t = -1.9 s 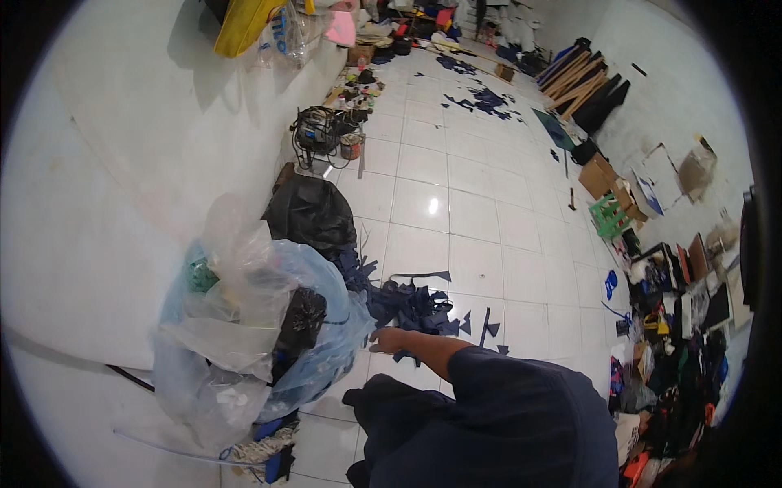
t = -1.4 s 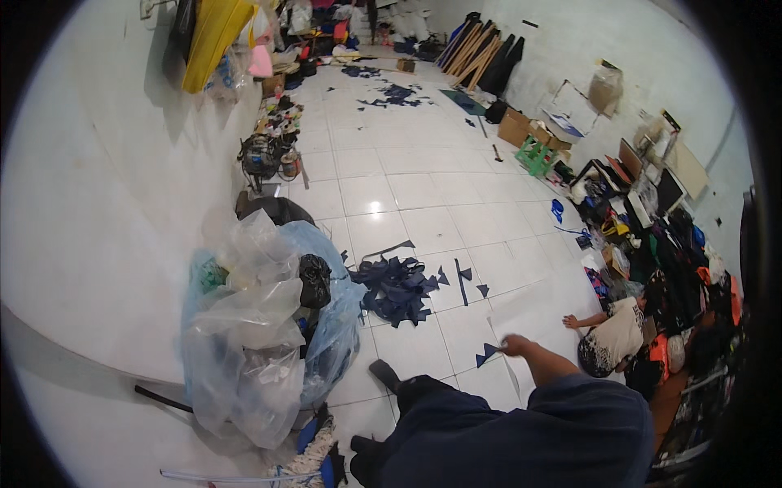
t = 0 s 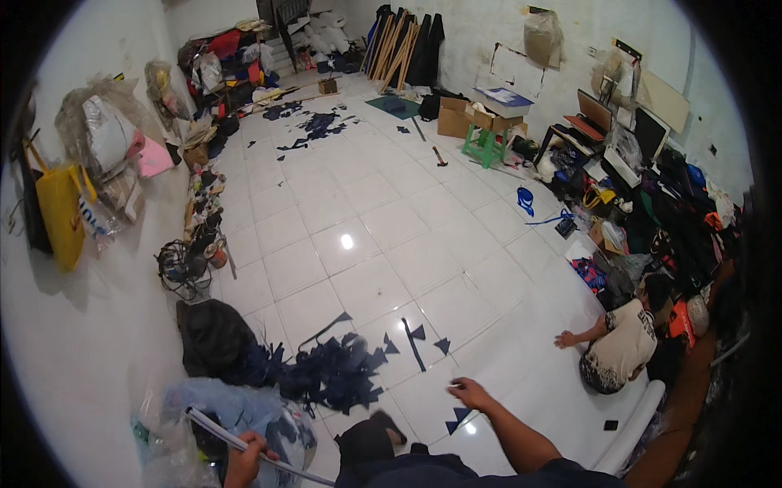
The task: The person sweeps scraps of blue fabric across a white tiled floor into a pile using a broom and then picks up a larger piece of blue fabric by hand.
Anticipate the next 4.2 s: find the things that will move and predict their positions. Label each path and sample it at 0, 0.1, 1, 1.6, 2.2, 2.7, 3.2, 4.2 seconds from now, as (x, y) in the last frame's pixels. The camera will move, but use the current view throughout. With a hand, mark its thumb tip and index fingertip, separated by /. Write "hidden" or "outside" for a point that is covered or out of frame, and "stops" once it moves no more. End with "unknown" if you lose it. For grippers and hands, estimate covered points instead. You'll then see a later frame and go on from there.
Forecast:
blue broom with long pale handle: (269, 460) (274, 420) (374, 173) (401, 147) (394, 117) (377, 108) (355, 107) (346, 96)
large heap of navy fabric scraps: (318, 124) (318, 124) (318, 124) (318, 124) (318, 124) (318, 124) (324, 110) (315, 95)
left hand: (260, 442)/(263, 448) (265, 389)/(268, 398) (404, 129)/(403, 130) (369, 101)/(369, 103) (327, 127)/(323, 132) (317, 90)/(316, 93) (363, 84)/(367, 87) (338, 86)/(338, 89)
right hand: (449, 390)/(453, 384) (413, 368)/(414, 361) (403, 154)/(400, 164) (404, 130)/(407, 134) (399, 97)/(403, 98) (379, 86)/(381, 89) (361, 89)/(359, 91) (359, 73)/(356, 75)

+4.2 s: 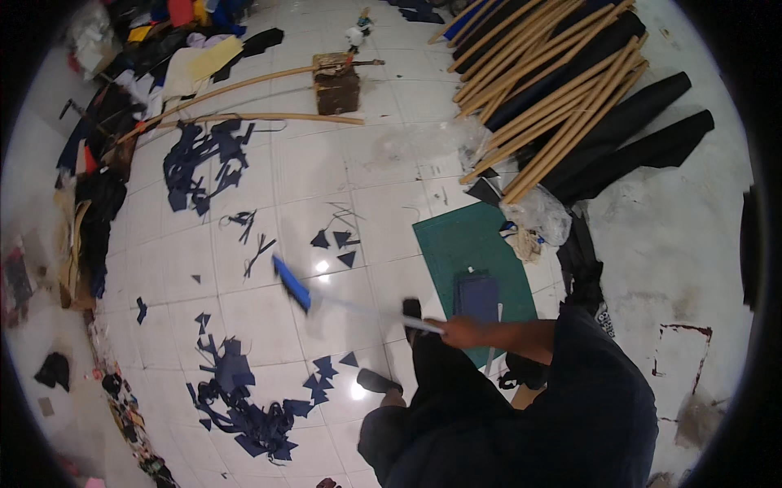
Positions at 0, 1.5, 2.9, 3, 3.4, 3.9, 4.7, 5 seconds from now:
blue broom with long pale handle: (364, 311) (353, 389) (211, 245) (210, 197) (207, 99) (203, 173) (181, 122) (180, 149)
large heap of navy fabric scraps: (248, 403) (248, 435) (165, 322) (240, 398) stops
small heap of navy fabric strips: (204, 162) (204, 162) (204, 162) (204, 162) (200, 165) (196, 181) (195, 184) (193, 205)
left hand: (327, 482)/(327, 478) (489, 453)/(492, 451) (308, 325)/(313, 329) (313, 327)/(321, 329) (216, 291)/(224, 297) (244, 220)/(251, 227) (236, 237)/(246, 248) (235, 184)/(247, 193)
right hand: (445, 335)/(428, 317) (383, 375)/(371, 374) (255, 213)/(248, 217) (258, 157)/(253, 159) (234, 94)/(231, 90) (214, 164)/(208, 172) (192, 119)/(187, 118) (199, 139)/(190, 141)

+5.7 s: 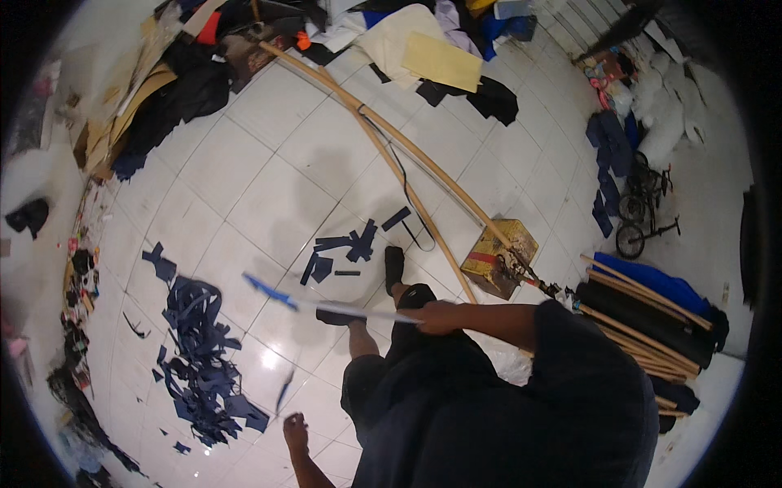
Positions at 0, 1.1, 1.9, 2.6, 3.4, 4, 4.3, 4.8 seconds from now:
blue broom with long pale handle: (354, 311) (414, 247) (476, 252) (297, 339) (414, 237) (446, 211) (465, 186) (400, 257)
small heap of navy fabric strips: (195, 307) (195, 307) (195, 307) (202, 327) (196, 307) stops
long thin navy fabric strip: (406, 189) (381, 203) (236, 322) hidden hidden hidden hidden hidden
left hand: (299, 415)/(299, 415) (394, 193)/(392, 198) (265, 388)/(264, 395) (449, 423)/(449, 422) (389, 414)/(388, 411) (383, 422)/(385, 417) (444, 411)/(443, 410) (449, 425)/(447, 425)
right hand: (421, 326)/(399, 311) (482, 285)/(474, 274) (543, 283)/(537, 270) (342, 326)/(335, 316) (494, 248)/(487, 234) (520, 221)/(512, 207) (525, 193)/(513, 181) (456, 253)/(440, 243)

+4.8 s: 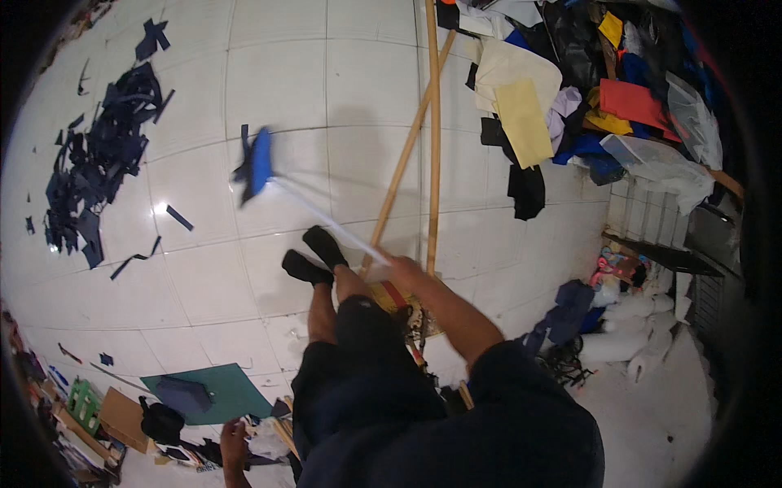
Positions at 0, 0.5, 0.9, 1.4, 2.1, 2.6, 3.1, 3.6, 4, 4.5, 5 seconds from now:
blue broom with long pale handle: (330, 222) (320, 221) (230, 141) (72, 144) outside (114, 27) (110, 22) outside outside hidden hidden
large heap of navy fabric scraps: (100, 159) (100, 159) (100, 159) (81, 180) (69, 190) stops
left hand: (238, 424)/(237, 420) (277, 442)/(280, 442) (293, 438)/(299, 434) (182, 363)/(196, 356) (213, 303)/(227, 299) (118, 161)/(135, 165) (128, 95)/(142, 105) (179, 122)/(195, 131) (225, 120)/(238, 132) (104, 27)/(111, 40) outside
right hand: (385, 270)/(379, 246) (380, 261)/(375, 239) (275, 157)/(277, 138) (82, 143)/(82, 133) outside (142, 9)/(137, 10) outside outside outside outside unknown

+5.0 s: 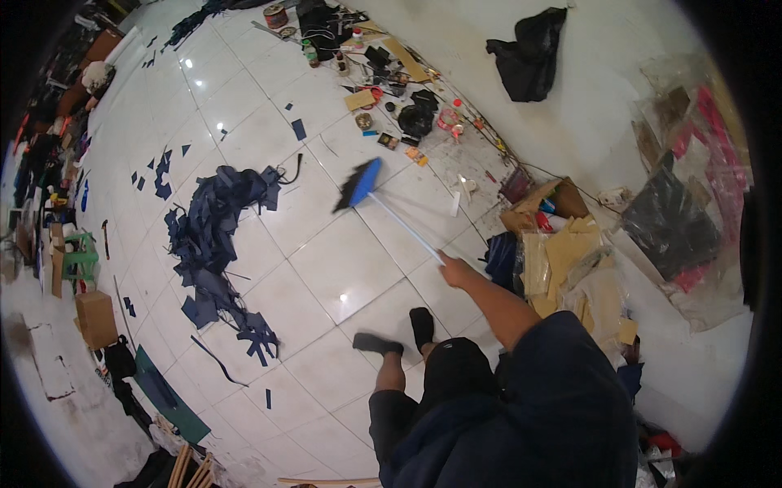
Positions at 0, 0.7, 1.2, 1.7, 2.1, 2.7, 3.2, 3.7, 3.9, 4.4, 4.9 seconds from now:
blue broom with long pale handle: (408, 228) (312, 169) (309, 156) (232, 187) (224, 209) (259, 416) (171, 299) (247, 460) (266, 459) (205, 444) (195, 415)
large heap of navy fabric scraps: (213, 244) (213, 244) (213, 244) (202, 242) (193, 252) (193, 252) (171, 233) (179, 246) stops
left hand: outside (309, 437)/(317, 436) (292, 403)/(303, 402) (324, 435)/(331, 432) (366, 448)/(374, 443) outside (361, 484)/(366, 483) outside outside outside outside
right hand: (438, 269)/(437, 252) (343, 191)/(348, 180) (344, 163)/(345, 152) (238, 190)/(243, 182) (246, 210)/(243, 197) (258, 409)/(262, 402) (184, 301)/(181, 293) (246, 462)/(246, 453) (264, 457)/(260, 450) (205, 444)/(198, 437) (203, 421)/(202, 417)

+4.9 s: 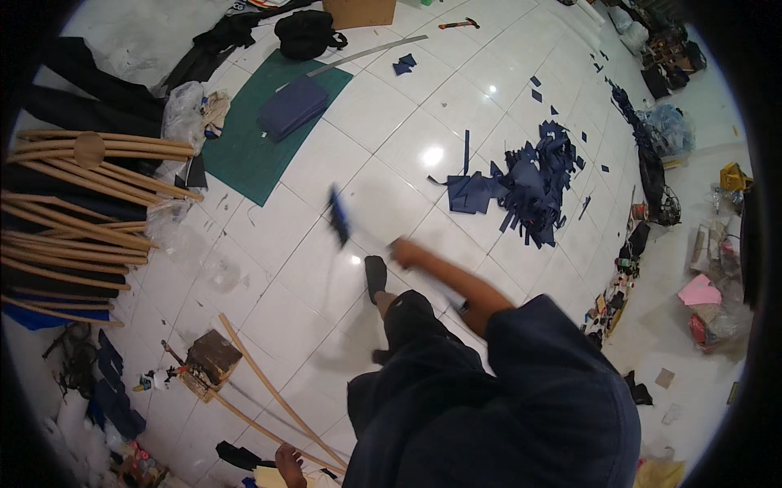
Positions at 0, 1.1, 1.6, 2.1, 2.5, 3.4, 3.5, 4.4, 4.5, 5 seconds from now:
blue broom with long pale handle: (391, 250) (481, 214) (558, 141) (456, 107) (479, 110) (499, 63) (522, 64) (428, 53) (406, 59) (489, 50)
large heap of navy fabric scraps: (534, 183) (542, 178) (562, 157) (559, 137) stops
bunch of navy fabric triangles: (404, 63) (404, 63) (404, 63) (404, 63) (404, 63) (437, 43) (440, 39) (440, 39) (440, 39) (522, 39)
left hand: (286, 450)/(286, 447) (209, 117)/(206, 118) (347, 155)/(340, 168) (354, 192)/(348, 201) (283, 131)/(283, 141) (368, 53)/(361, 62) (373, 65)/(365, 75) outside/(295, 1) outside outside
right hand: (396, 270)/(392, 263) (468, 235)/(473, 231) (557, 155)/(560, 154) (467, 112)/(460, 115) (483, 121)/(483, 121) (509, 71)/(502, 71) (525, 67)/(527, 72) (431, 66)/(435, 69) (402, 69)/(407, 73) (478, 48)/(484, 56)

